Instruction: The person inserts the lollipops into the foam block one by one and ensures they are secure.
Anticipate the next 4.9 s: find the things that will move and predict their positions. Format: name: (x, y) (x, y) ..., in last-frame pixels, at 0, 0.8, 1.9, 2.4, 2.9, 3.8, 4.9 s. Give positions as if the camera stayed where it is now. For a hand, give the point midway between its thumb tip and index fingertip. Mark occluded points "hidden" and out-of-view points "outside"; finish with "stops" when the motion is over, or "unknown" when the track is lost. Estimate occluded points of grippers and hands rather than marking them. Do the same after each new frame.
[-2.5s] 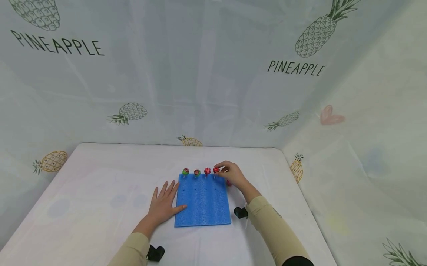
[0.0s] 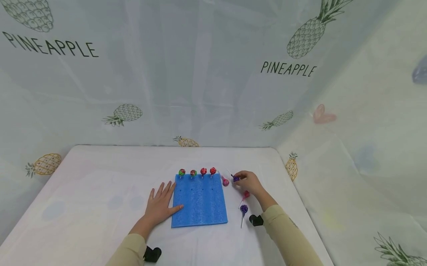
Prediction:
purple lollipop with red top: (236, 178) (229, 171) (203, 172) (190, 174) (184, 177) (181, 179) (181, 181)
right hand: (236, 183) (227, 174) (200, 175) (187, 177) (180, 180) (177, 183) (177, 185)

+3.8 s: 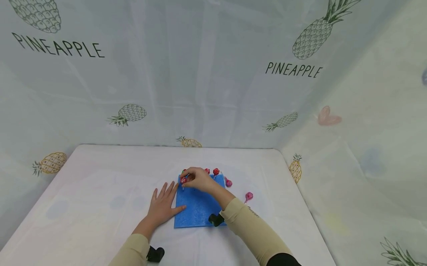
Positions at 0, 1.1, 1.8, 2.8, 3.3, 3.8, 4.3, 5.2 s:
right hand: (180, 184) (180, 186) (180, 188) (187, 190) (202, 196) (218, 200) (236, 206) (248, 213)

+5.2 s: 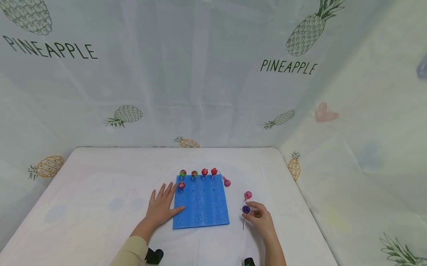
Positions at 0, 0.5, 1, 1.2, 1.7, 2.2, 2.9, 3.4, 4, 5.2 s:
purple lollipop with red top: (246, 210) (246, 210) (246, 210) (246, 209) (244, 205) (234, 197) (212, 186) (200, 182) (196, 179) (194, 180)
right hand: (247, 213) (245, 215) (246, 214) (246, 214) (244, 211) (234, 202) (211, 188) (199, 183) (194, 181) (192, 182)

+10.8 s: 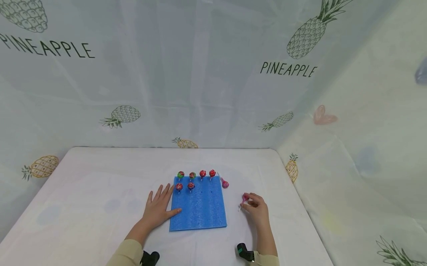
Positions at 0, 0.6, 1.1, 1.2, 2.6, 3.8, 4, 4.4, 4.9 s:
pink lollipop: (246, 197) (245, 198) (245, 199) (245, 199) (229, 190) (211, 180) (208, 179) (204, 180) (203, 182)
right hand: (245, 202) (244, 201) (244, 203) (244, 203) (229, 191) (209, 179) (207, 180) (203, 183) (202, 184)

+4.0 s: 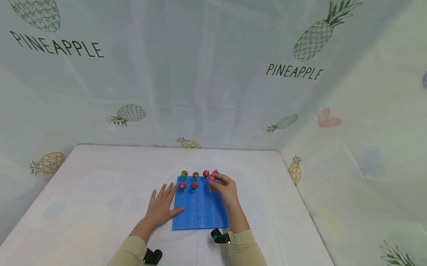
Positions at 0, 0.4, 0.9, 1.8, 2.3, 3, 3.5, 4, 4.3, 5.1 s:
pink lollipop: (211, 179) (208, 180) (207, 182) (206, 183) stops
right hand: (211, 180) (207, 183) (206, 184) (205, 185) (204, 186) (204, 188) (204, 187) (206, 187) (215, 188) (232, 189)

